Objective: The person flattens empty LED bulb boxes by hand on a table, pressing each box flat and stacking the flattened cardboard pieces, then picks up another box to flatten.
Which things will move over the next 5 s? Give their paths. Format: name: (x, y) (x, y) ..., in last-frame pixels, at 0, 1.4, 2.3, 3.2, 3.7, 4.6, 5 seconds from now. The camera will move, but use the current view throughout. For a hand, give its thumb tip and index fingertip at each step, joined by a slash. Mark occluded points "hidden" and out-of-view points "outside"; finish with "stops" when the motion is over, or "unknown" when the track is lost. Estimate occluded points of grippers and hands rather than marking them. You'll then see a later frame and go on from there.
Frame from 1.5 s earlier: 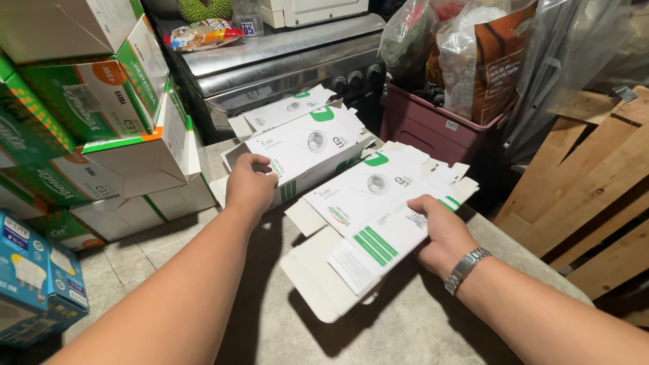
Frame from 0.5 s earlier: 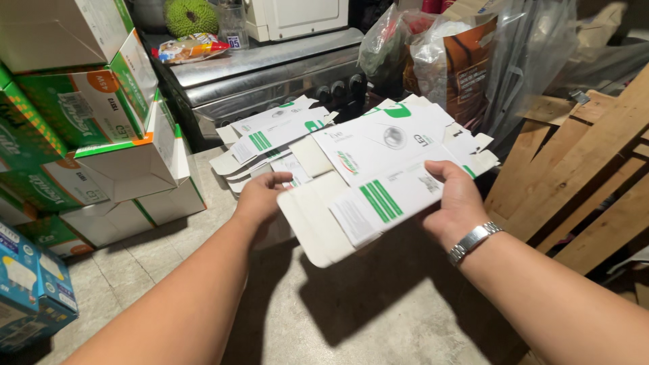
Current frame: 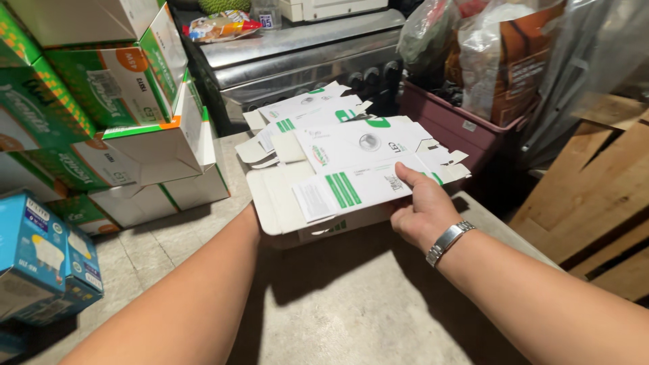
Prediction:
bunch of flattened white and green cartons: (355, 170) (349, 174) (354, 172) (356, 168) (352, 161) (347, 154) (346, 152)
flattened white and green carton: (340, 223) (365, 221) stops
left hand: (297, 157)/(324, 160) (289, 192)/(264, 179) (302, 250)/(280, 163) (320, 254)/(301, 154) (318, 233)/(285, 144) (330, 213)/(287, 152) (332, 208)/(285, 142)
right hand: (399, 164)/(399, 163) (405, 203)/(416, 139) (408, 209)/(414, 139) (414, 211)/(405, 132) (410, 193)/(397, 127) (395, 179)/(381, 148) (391, 180)/(373, 135)

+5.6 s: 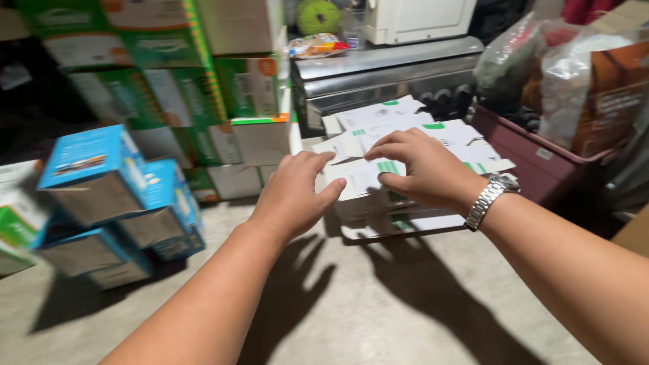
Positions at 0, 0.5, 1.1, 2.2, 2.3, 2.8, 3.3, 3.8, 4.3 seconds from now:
blue LED bulb box: (93, 174) (93, 174) (130, 173) (143, 137) (156, 140) (271, 180) (281, 207) (280, 236) (288, 250)
left hand: (342, 184)/(331, 154) (236, 180)/(249, 158) (70, 170)/(61, 135) (45, 125)/(94, 105) (75, 132)/(120, 112) (199, 146)/(205, 135) (256, 203)/(231, 166) (252, 262)/(244, 180) (245, 284)/(250, 214)
right hand: (384, 179)/(369, 160) (267, 200)/(262, 185) (105, 211)/(128, 176) (90, 161)/(158, 139) (108, 160)/(167, 146) (243, 185)/(266, 169) (248, 217)/(273, 173) (251, 214)/(273, 189) (257, 225)/(284, 214)

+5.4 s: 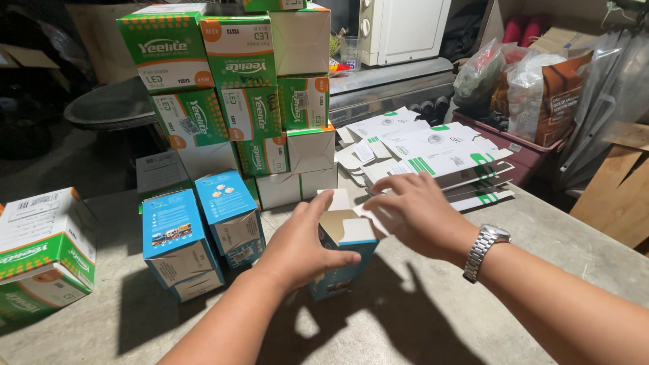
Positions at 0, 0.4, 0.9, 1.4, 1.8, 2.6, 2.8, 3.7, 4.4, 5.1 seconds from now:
blue LED bulb box: (343, 253) (349, 251) (368, 237) (358, 218) (353, 219) (354, 226) (344, 222) (336, 209) (343, 209) (342, 213)
left hand: (356, 263)/(329, 190) (359, 238)/(334, 226) (342, 207)/(347, 223) (319, 197)/(344, 217) (328, 193)/(348, 214) (330, 198)/(349, 218) (319, 197)/(340, 214) (314, 186)/(341, 203) (315, 182)/(341, 202) (320, 186)/(344, 205)
right hand: (377, 219)/(367, 209) (374, 219)/(370, 201) (381, 206)/(377, 167) (395, 207)/(394, 185) (375, 214)/(375, 189) (369, 211)/(369, 195) (376, 205)/(372, 196) (345, 244)/(340, 234) (373, 222)/(375, 227) (362, 231)/(383, 188)

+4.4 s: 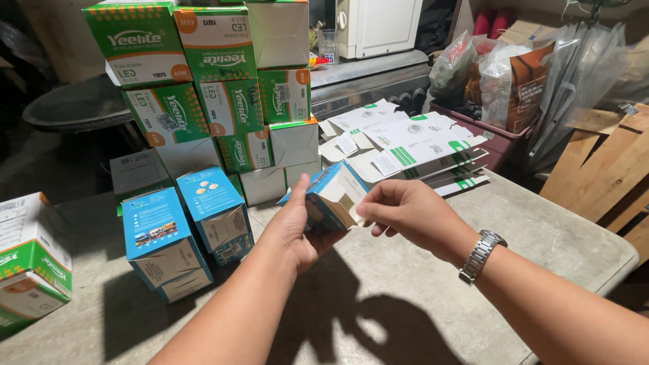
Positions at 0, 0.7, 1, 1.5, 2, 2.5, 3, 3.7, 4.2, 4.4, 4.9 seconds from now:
blue LED bulb box: (332, 200) (331, 204) (333, 206) (341, 212) (339, 212) (337, 218) (327, 215) (346, 237) (364, 264) (365, 268) (361, 269)
left hand: (302, 174)/(329, 193) (307, 178)/(332, 196) (310, 180)/(332, 198) (323, 184)/(341, 203) (316, 186)/(336, 203) (328, 191)/(338, 205) (328, 210)/(330, 208) (310, 227)/(308, 221) (313, 261)/(282, 231) (321, 265)/(317, 235) (361, 275)/(345, 242)
right hand: (362, 210)/(365, 215) (352, 219)/(370, 177) (366, 205)/(360, 174) (387, 193)/(373, 180) (373, 207)/(361, 162) (354, 195)/(358, 198) (378, 168)/(369, 174) (386, 228)/(378, 212) (402, 242)/(386, 227) (398, 243)/(385, 233) (371, 279)/(372, 247)

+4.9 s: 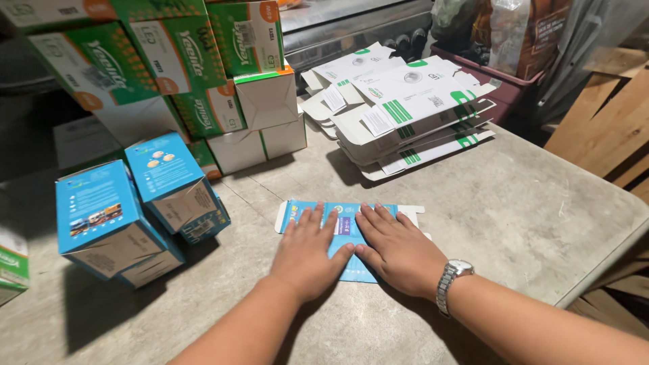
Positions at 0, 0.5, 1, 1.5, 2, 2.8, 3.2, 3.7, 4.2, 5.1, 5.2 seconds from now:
left hand: (350, 246)/(332, 210) (319, 233)/(289, 205) (285, 233)/(280, 201) (289, 235)/(277, 206) (280, 233)/(283, 215) (282, 245)/(276, 214) (295, 246)/(284, 227) (302, 261)/(277, 221) (311, 255)/(273, 220) (335, 248)/(328, 214) (335, 248)/(329, 214)
right hand: (360, 250)/(362, 215) (388, 239)/(390, 207) (348, 249)/(322, 221) (304, 231)/(280, 209) (300, 240)/(280, 215) (296, 234)/(289, 219) (305, 228)/(291, 204) (295, 229)/(283, 205) (334, 236)/(331, 215) (369, 242)/(381, 214) (369, 249)/(380, 225)

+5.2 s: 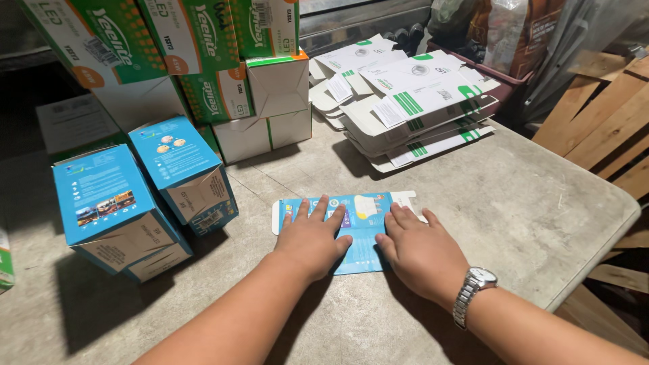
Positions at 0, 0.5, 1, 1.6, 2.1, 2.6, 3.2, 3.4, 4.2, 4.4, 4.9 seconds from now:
blue LED bulb box: (353, 230) (352, 231) (352, 230) (352, 231) (358, 232) (353, 228) (355, 227) (361, 224) (368, 199) (369, 205) (358, 227)
right hand: (383, 241)/(391, 217) (385, 242)/(386, 220) (406, 242)/(400, 218) (384, 231)/(384, 197) (349, 275)/(343, 239) (389, 254)/(387, 222) (407, 245)/(407, 213) (413, 239)/(405, 198) (417, 195)/(411, 170) (417, 201)/(416, 179) (384, 246)/(373, 213)

